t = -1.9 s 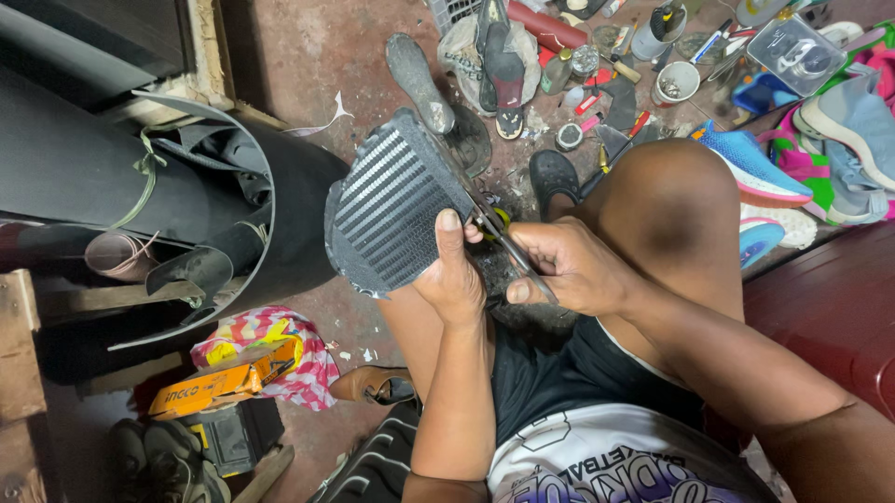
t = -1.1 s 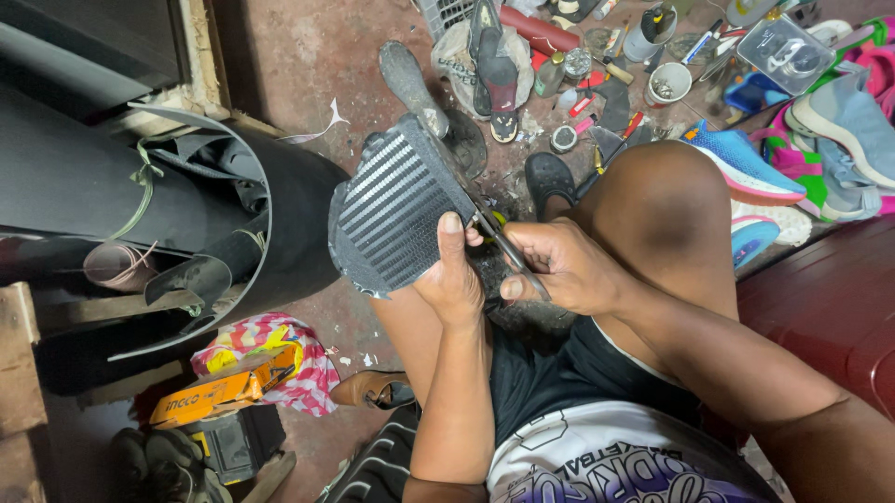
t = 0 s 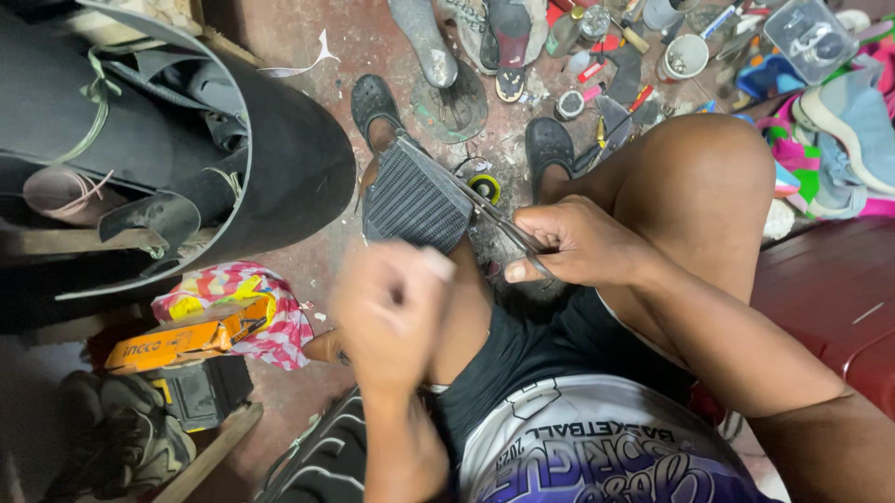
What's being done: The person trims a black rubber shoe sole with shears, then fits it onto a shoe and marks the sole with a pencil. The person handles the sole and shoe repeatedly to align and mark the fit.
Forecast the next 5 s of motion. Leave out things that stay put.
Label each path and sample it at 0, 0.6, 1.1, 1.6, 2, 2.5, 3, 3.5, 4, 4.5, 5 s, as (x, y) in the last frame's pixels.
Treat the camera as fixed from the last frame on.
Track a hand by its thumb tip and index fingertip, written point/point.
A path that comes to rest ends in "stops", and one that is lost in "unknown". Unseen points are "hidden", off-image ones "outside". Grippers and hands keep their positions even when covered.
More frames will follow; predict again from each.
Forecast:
black ribbed rubber sole: (415, 200) (440, 197) (484, 197) (488, 192) (485, 191) (493, 198) (492, 196) (501, 201) (501, 204) (502, 210) (503, 212)
large metal shears: (492, 214) (517, 216) (541, 215) (548, 208) (545, 209) (550, 210) (549, 209) (550, 205) stops
left hand: (441, 258)/(423, 267) (438, 150)/(428, 150) (472, 163)/(457, 158) (472, 162)/(454, 156) (469, 159)/(452, 154) (482, 164)/(469, 160) (480, 161)/(468, 154) (490, 163)/(477, 160) (490, 168)/(482, 163) (494, 173)/(488, 167) (494, 170)/(493, 167)
right hand: (511, 276)/(542, 253) (536, 271)/(553, 254) (564, 285)/(579, 257) (578, 280)/(576, 254) (573, 284)/(577, 254) (564, 273)/(565, 253) (562, 274)/(563, 256) (563, 276)/(576, 251) (560, 276)/(560, 250) (554, 276)/(560, 252) (559, 275)/(567, 249)

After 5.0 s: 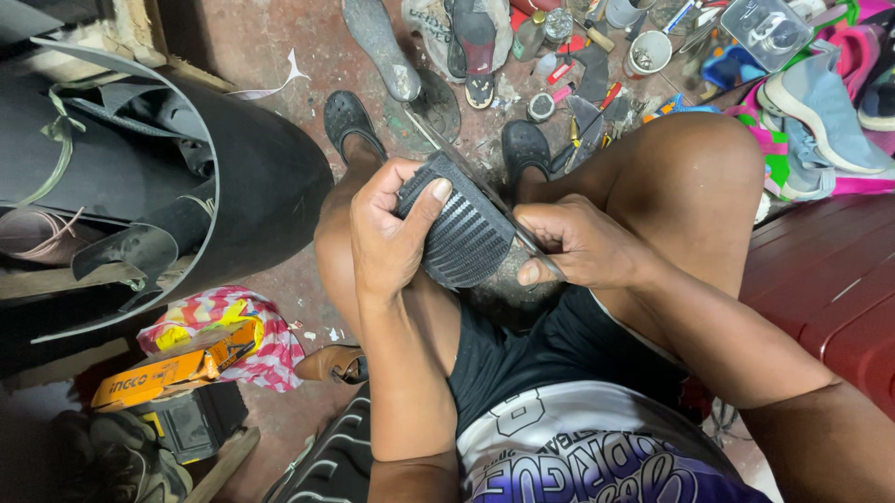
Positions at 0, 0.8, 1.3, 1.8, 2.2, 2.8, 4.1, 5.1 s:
large metal shears: (499, 210) (494, 202) (494, 203) (492, 203) (491, 203) (501, 156) (529, 132) (537, 136)
left hand: (444, 184)/(443, 180) (448, 188)/(448, 193) (447, 191)/(447, 194) (450, 193)/(448, 198) (447, 192)/(445, 197) (435, 185)/(436, 186) (436, 184)/(427, 177) (467, 211)/(439, 194)
right hand: (517, 281)/(527, 253) (514, 277)/(530, 253) (511, 282)/(525, 257) (511, 283)/(532, 252) (507, 285)/(527, 253) (542, 251)/(533, 251) (519, 227)/(517, 215) (515, 224)/(519, 215)

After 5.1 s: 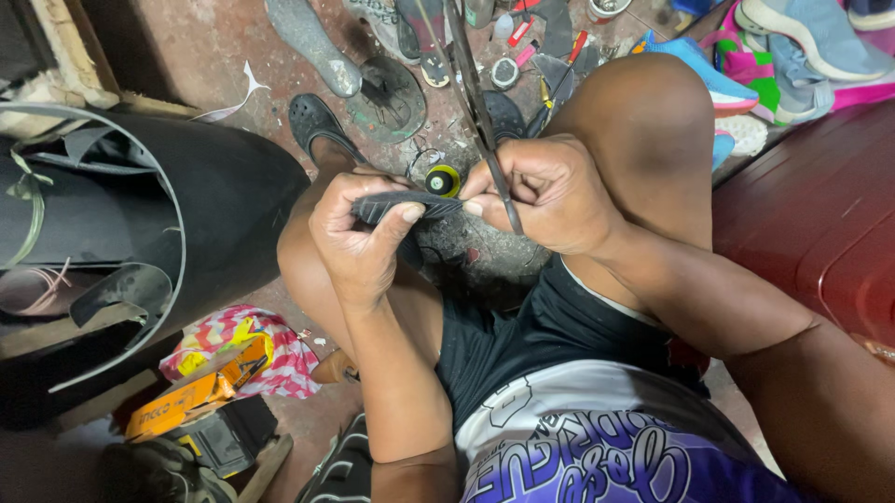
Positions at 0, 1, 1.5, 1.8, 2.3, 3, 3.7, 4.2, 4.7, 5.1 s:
black ribbed rubber sole: (406, 208) (429, 207) (434, 212) (439, 222) (433, 236) (434, 250) (414, 245) (352, 256) (345, 255) (378, 264)
large metal shears: (477, 115) (483, 105) (485, 100) (455, 129) (440, 143) (431, 162) (475, 118) (469, 226) (455, 227) (478, 214)
left hand: (418, 206)/(389, 193) (413, 177)/(399, 181) (425, 185)/(413, 184) (433, 204)/(419, 197) (427, 215)/(414, 197) (427, 231)/(417, 210) (409, 223)/(392, 216) (335, 234)/(320, 234) (330, 238)/(315, 238) (372, 246)/(349, 241)
right hand: (472, 210)/(474, 200) (485, 182)/(462, 168) (480, 182)/(475, 178) (490, 197)/(483, 200) (485, 207)/(473, 218) (474, 232)/(470, 236) (477, 180)/(481, 185) (511, 287)/(536, 238) (512, 292)/(536, 245) (481, 233)/(496, 248)

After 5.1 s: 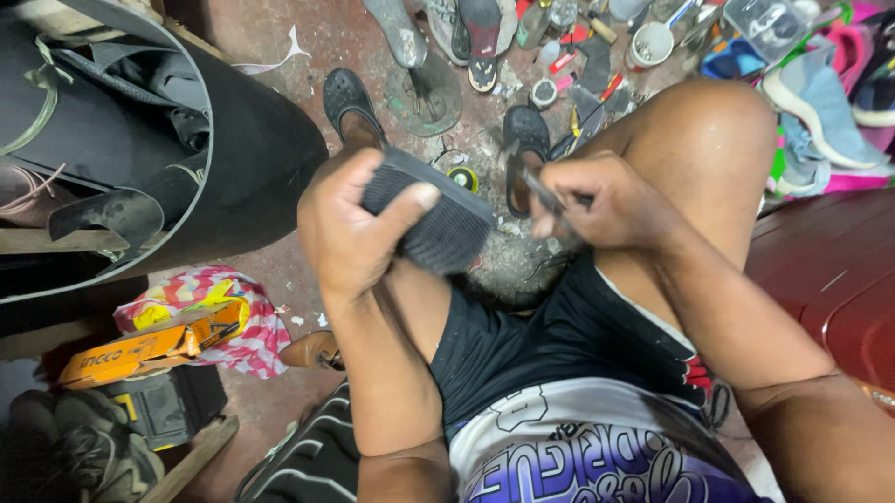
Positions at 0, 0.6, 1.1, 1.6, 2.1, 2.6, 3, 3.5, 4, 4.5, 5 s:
black ribbed rubber sole: (431, 212) (509, 170) (501, 169) (398, 193) (346, 145) (299, 107) (316, 108) (335, 110) (347, 115) stops
large metal shears: (534, 184) (555, 78) (575, 67) (528, 76) (456, 44) (482, 133) (466, 160) (468, 158) stops
left hand: (431, 192)/(408, 185) (474, 157)/(448, 154) (558, 262)/(557, 243) (441, 213)/(424, 184) (415, 145)/(432, 148) (366, 104)/(373, 104) (380, 111)/(383, 103) (394, 115)/(392, 107) (404, 120)/(403, 112) (406, 122)/(406, 114) (407, 115)/(411, 110)
right hand: (533, 203)/(544, 221) (523, 146)/(531, 152) (528, 147)/(527, 145) (513, 179)/(506, 162) (437, 154)/(449, 149) (501, 206)/(518, 206) (497, 228)/(510, 219) (501, 233)/(520, 223) (497, 227)/(518, 219) (501, 233)/(525, 220) (505, 227)/(526, 218)

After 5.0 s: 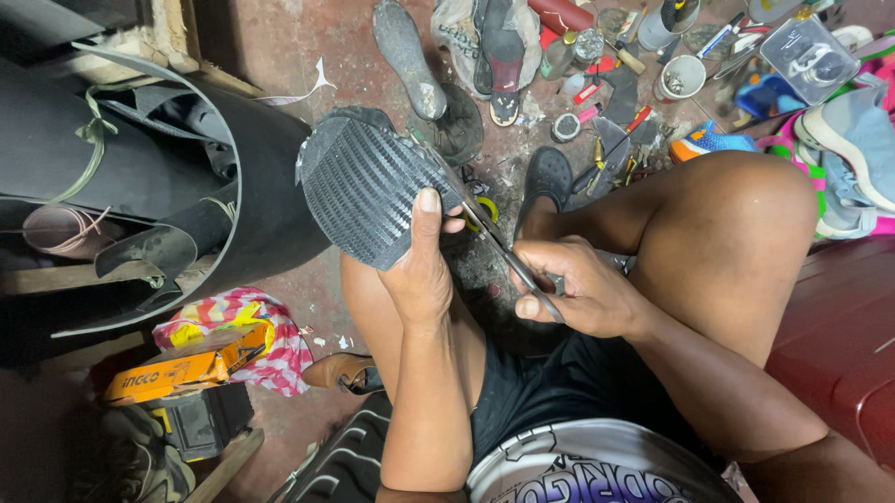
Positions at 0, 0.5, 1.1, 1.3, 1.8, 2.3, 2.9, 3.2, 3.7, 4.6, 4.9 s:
black ribbed rubber sole: (372, 186) (372, 186) (379, 181) (380, 183) (383, 180) (388, 180) (393, 177) (396, 177) (396, 178) (407, 175) (413, 172)
large metal shears: (488, 229) (489, 232) (489, 229) (489, 230) (495, 231) (500, 230) (506, 236) (508, 232) (504, 231) (510, 228) (518, 233)
left hand: (428, 193)/(431, 185) (429, 192)/(428, 184) (442, 196)/(438, 189) (440, 196)/(438, 190) (450, 200)/(446, 193) (457, 203)/(455, 196) (465, 206)/(459, 197) (470, 210)/(464, 199) (468, 210)/(462, 198) (476, 217)/(467, 202) (483, 226)/(462, 199)
right hand: (516, 310)/(537, 291) (515, 309)/(534, 290) (517, 305)/(538, 287) (516, 305)/(538, 287) (517, 307)/(535, 290) (521, 305)/(543, 289) (529, 307)/(543, 290) (531, 305)/(545, 286) (524, 308)/(547, 291) (530, 304)/(549, 288) (536, 308)/(557, 288)

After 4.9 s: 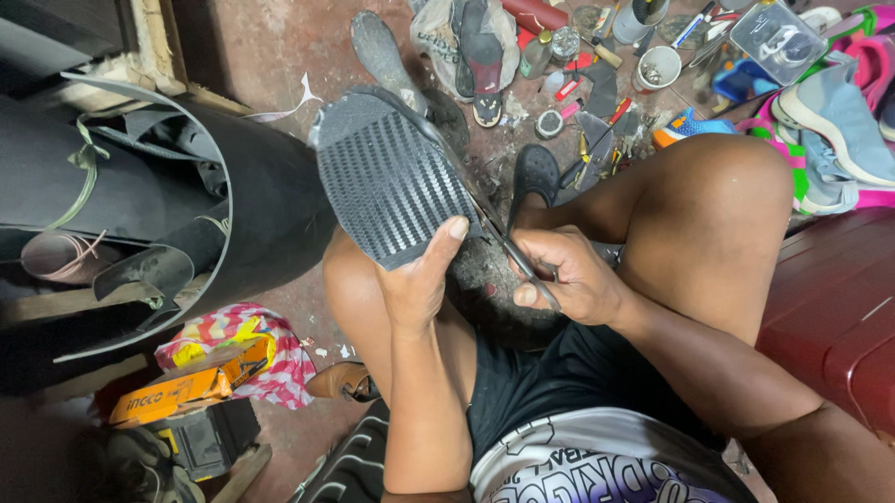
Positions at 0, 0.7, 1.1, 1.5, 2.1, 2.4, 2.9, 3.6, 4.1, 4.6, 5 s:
black ribbed rubber sole: (389, 176) (382, 173) (383, 174) (392, 173) (395, 172) (398, 174) (409, 175) (395, 202) (408, 204) (407, 202) (420, 210)
left hand: (461, 224)/(438, 199) (409, 216)/(386, 189) (411, 213)/(388, 186) (417, 214)/(396, 187) (420, 214)/(404, 188) (423, 215)/(406, 189) (427, 218)/(413, 193) (386, 207)/(356, 176) (407, 201)/(372, 181) (407, 200)/(372, 177) (422, 206)/(387, 177)
right hand: (514, 298)/(537, 279) (524, 301)/(538, 283) (525, 301)/(538, 284) (518, 299)/(536, 281) (524, 295)/(541, 275) (522, 297)/(545, 275) (526, 292)/(547, 273) (517, 295)/(543, 276) (521, 293)/(541, 276) (516, 291)/(517, 280) (518, 288)/(539, 272)

